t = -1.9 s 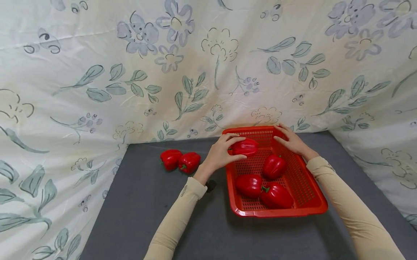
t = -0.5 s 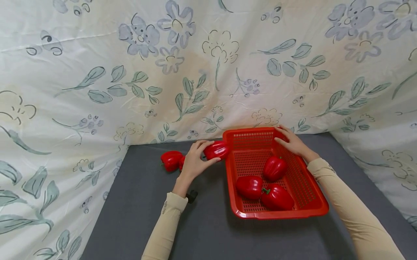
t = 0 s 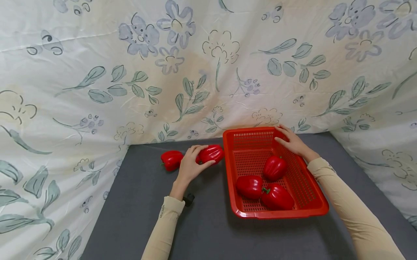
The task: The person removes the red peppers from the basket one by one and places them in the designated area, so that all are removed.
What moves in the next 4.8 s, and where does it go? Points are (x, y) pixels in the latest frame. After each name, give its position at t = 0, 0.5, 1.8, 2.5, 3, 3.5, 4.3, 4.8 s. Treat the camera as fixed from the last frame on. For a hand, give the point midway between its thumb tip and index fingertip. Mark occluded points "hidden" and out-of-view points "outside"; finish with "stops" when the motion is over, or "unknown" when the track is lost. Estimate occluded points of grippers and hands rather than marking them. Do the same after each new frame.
red bell pepper: (211, 155) (210, 160) (212, 162) stops
left hand: (212, 154) (212, 159) (215, 159) (224, 147) (239, 144) (252, 143) (273, 148) (278, 159)

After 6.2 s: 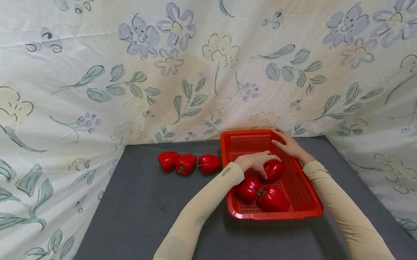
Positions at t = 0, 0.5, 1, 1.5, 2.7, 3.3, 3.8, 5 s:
red bell pepper: (272, 170) (272, 169) (272, 166) (273, 163) (262, 163) (254, 163) (244, 163) (212, 168)
left hand: (276, 171) (277, 170) (275, 166) (276, 163) (263, 162) (253, 163) (242, 163) (210, 170)

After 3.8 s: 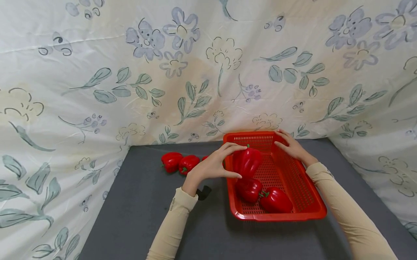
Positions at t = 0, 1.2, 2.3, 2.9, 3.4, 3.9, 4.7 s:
red bell pepper: (247, 162) (215, 168) (187, 180) (173, 183) (165, 180) (170, 181) (167, 184)
left hand: (245, 163) (213, 170) (185, 182) (172, 184) (164, 181) (166, 179) (170, 174)

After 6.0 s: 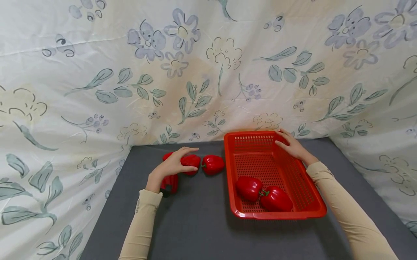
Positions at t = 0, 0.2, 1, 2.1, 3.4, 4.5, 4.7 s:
red bell pepper: (250, 188) (250, 188) (250, 188) (250, 188) (251, 185) (246, 163) (242, 160)
left hand: (199, 160) (204, 160) (231, 163) (259, 179) (259, 186) (249, 164) (245, 161)

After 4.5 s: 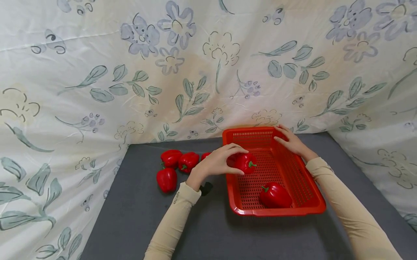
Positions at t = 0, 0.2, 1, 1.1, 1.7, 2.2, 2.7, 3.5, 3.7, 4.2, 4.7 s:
red bell pepper: (244, 162) (240, 160) (217, 153) (214, 154) (204, 160) (198, 166) (189, 176) (186, 181) stops
left hand: (247, 164) (243, 160) (220, 155) (217, 155) (205, 160) (199, 167) (194, 177) (191, 181) (191, 181) (192, 180) (195, 176)

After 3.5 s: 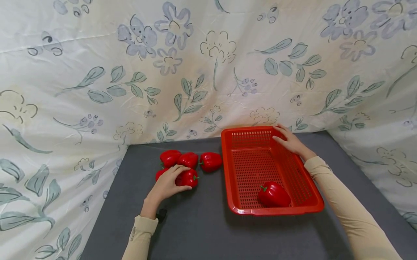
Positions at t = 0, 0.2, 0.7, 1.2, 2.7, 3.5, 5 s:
left hand: (192, 179) (192, 180) (192, 178) (196, 174) (243, 169) (267, 180) (274, 194)

